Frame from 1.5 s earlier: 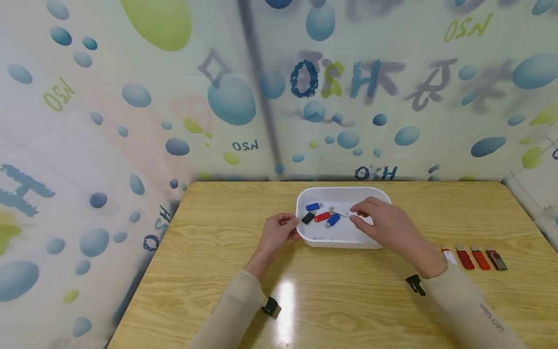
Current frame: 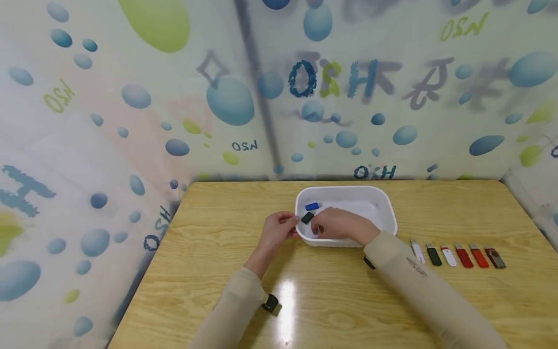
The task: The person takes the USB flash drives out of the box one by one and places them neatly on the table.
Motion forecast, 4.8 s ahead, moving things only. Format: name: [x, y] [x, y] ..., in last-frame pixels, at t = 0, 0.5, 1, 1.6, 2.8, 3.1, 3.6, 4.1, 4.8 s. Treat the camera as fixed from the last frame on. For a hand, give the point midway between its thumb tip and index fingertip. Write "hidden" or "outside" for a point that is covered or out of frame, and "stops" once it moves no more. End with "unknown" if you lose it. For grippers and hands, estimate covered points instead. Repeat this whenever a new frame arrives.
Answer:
white and lilac USB flash drive: hidden [315, 235] [318, 233] [323, 222] [362, 225] [378, 228] [399, 246] [395, 264] [395, 266]
right hand: [312, 237] [311, 236] [313, 235] [319, 226] [360, 230] [375, 233] [393, 250] [390, 266] [392, 260]

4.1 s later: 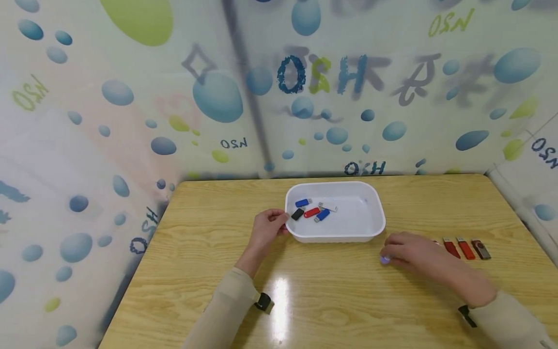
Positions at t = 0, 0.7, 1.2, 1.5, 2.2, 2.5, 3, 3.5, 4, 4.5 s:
white and lilac USB flash drive: [386, 259] [387, 261] [388, 258] [386, 252] [405, 225] [405, 220] [401, 213] [397, 211] [398, 214] [397, 216]
right hand: [381, 261] [383, 255] [387, 262] [385, 260] [402, 234] [403, 229] [399, 224] [396, 223] [396, 224] [396, 228]

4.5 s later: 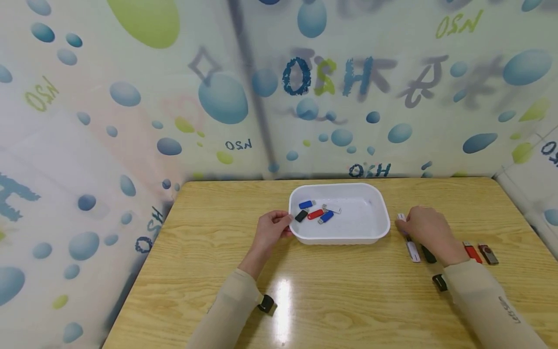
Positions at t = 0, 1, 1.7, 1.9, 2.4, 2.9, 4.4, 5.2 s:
blue USB flash drive: [326, 217] [326, 217] [326, 217] [326, 217] [324, 219] [324, 218] [326, 221] [340, 216]
right hand: [401, 231] [368, 204] [328, 218] [324, 220] [320, 222] [318, 221] [321, 224] [333, 220]

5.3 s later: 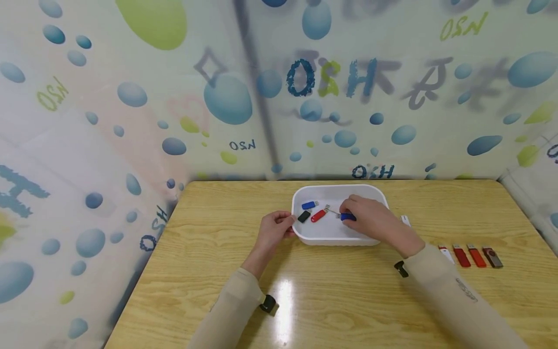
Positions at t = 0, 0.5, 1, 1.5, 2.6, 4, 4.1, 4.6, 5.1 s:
blue USB flash drive: [346, 216] [360, 214] [374, 214] [393, 215] [423, 209] [421, 221] stops
right hand: [339, 220] [353, 219] [366, 217] [385, 219] [415, 212] [416, 227] [416, 229] stops

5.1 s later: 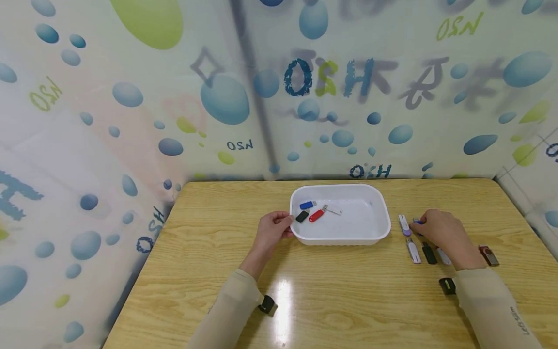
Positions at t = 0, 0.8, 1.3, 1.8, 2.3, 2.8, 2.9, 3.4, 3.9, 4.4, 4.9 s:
right hand: [414, 231] [406, 199] [373, 200] [346, 202] [333, 199] [328, 203] [328, 205] [326, 209] [325, 210] [327, 208] [331, 208]

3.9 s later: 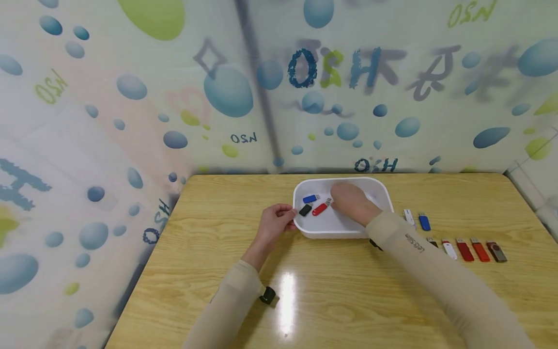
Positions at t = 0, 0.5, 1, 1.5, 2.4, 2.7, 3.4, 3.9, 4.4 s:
white USB flash drive: [331, 202] [332, 201] [337, 196] [344, 193] [359, 195] [368, 195] [397, 195] [418, 196] [433, 201]
right hand: [329, 203] [331, 202] [334, 201] [341, 198] [355, 201] [364, 201] [391, 199] [412, 200] [428, 205]

